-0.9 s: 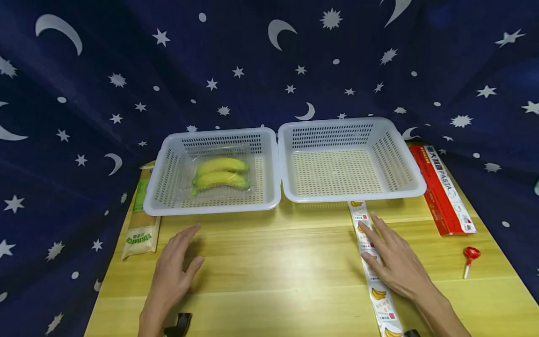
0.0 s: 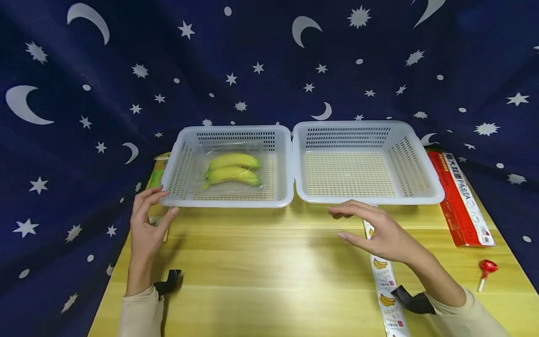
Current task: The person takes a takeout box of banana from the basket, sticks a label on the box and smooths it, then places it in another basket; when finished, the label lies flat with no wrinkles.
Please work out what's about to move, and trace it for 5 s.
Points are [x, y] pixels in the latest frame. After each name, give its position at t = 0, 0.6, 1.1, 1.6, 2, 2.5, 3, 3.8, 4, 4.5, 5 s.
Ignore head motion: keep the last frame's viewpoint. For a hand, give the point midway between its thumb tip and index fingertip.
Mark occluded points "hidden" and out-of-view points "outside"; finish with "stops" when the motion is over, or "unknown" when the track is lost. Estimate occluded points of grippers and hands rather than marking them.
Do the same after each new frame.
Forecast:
left hand: [175, 203] [178, 185] [181, 187] stops
right hand: [343, 225] [302, 168] [271, 156] [258, 150] [255, 149] [254, 154] [252, 155] [251, 154] [252, 153] [254, 150] [257, 145]

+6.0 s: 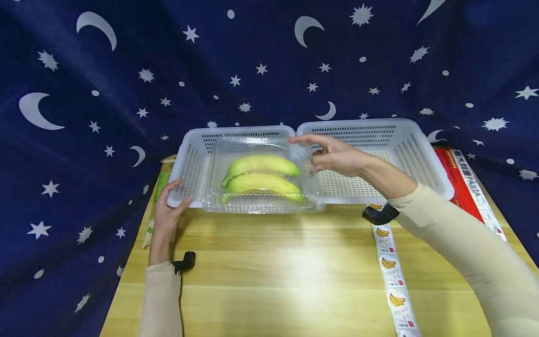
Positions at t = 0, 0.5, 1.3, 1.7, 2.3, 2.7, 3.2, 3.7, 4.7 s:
clear plastic takeout box of bananas: [262, 176] [290, 211] [306, 261] [302, 255] [299, 251] stops
white strip of banana labels: [392, 272] [392, 272] [392, 272] [392, 272] [392, 272] [392, 272] [392, 272] [392, 272] [381, 277]
banana label sticker: [392, 272] [392, 272] [392, 272] [392, 272] [392, 272] [392, 272] [392, 272] [392, 272] [381, 271]
left hand: [189, 190] [189, 189] [189, 189] [189, 189] [189, 189] [189, 189] [189, 189] [256, 212] [277, 228]
right hand: [306, 152] [339, 189] [350, 244] [345, 239] [340, 234] [338, 233] [358, 230] [398, 228] [389, 235]

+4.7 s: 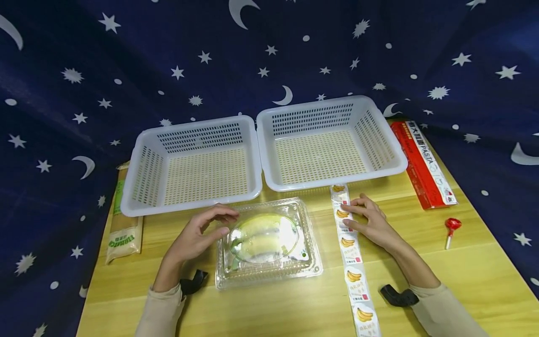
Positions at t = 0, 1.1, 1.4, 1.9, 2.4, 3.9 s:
white strip of banana labels: [350, 255] [353, 245] [348, 236] [335, 208] [348, 206] [349, 209]
banana label sticker: [349, 249] [352, 236] [346, 228] [335, 203] [349, 203] [351, 195]
left hand: [237, 224] [245, 231] [258, 228] [294, 210] [330, 198] [339, 202]
right hand: [352, 215] [352, 207] [348, 200] [346, 183] stops

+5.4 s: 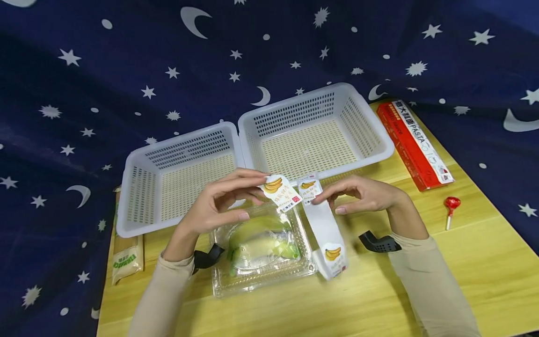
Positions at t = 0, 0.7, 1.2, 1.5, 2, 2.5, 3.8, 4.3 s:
white strip of banana labels: [323, 227] [321, 233] [333, 246] [330, 239] [337, 233] [354, 234] [343, 227] [343, 227]
banana label sticker: [280, 192] [237, 210] [240, 218] [241, 224] [249, 244] [252, 243] [252, 239] [252, 239]
left hand: [262, 199] [215, 217] [217, 223] [222, 229] [233, 246] [236, 245] [237, 240] [233, 238]
right hand: [335, 208] [342, 226] [357, 244] [352, 232] [352, 216] [351, 219] [273, 261] [268, 261]

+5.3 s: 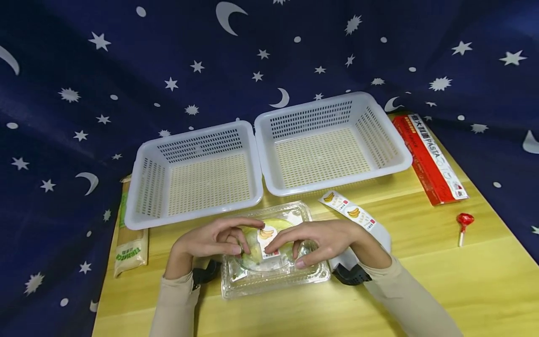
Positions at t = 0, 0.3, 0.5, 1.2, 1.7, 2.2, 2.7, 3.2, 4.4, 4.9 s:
left hand: [255, 238] [255, 238] [254, 238] [251, 237] [229, 226] [223, 225] [222, 239] [224, 242] [237, 241] [238, 238]
right hand: [288, 261] [288, 261] [288, 260] [287, 259] [296, 245] [297, 242] [335, 213] [400, 174] [409, 157] [409, 156]

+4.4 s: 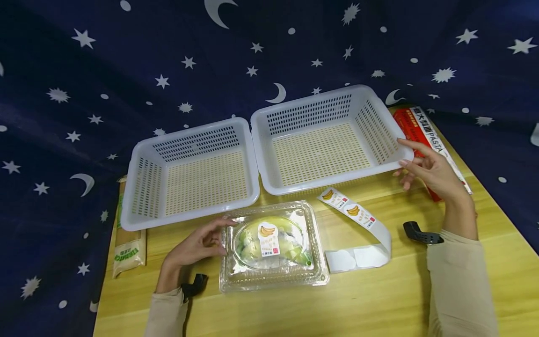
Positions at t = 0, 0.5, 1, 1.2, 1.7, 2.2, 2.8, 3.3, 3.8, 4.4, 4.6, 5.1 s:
clear plastic takeout box of bananas: [273, 246] [273, 246] [272, 246] [273, 247] [277, 255] [282, 259] [289, 244] [297, 187] [303, 129] [318, 132] [323, 132] [326, 138]
banana label sticker: [269, 240] [269, 241] [269, 240] [269, 241] [274, 247] [276, 250] [278, 233] [283, 179] [290, 121] [314, 120] [320, 120] [325, 130]
left hand: [233, 241] [234, 238] [234, 242] [236, 241] [237, 247] [234, 248] [231, 229] [242, 179] [256, 128] [282, 122] [288, 123] [294, 129]

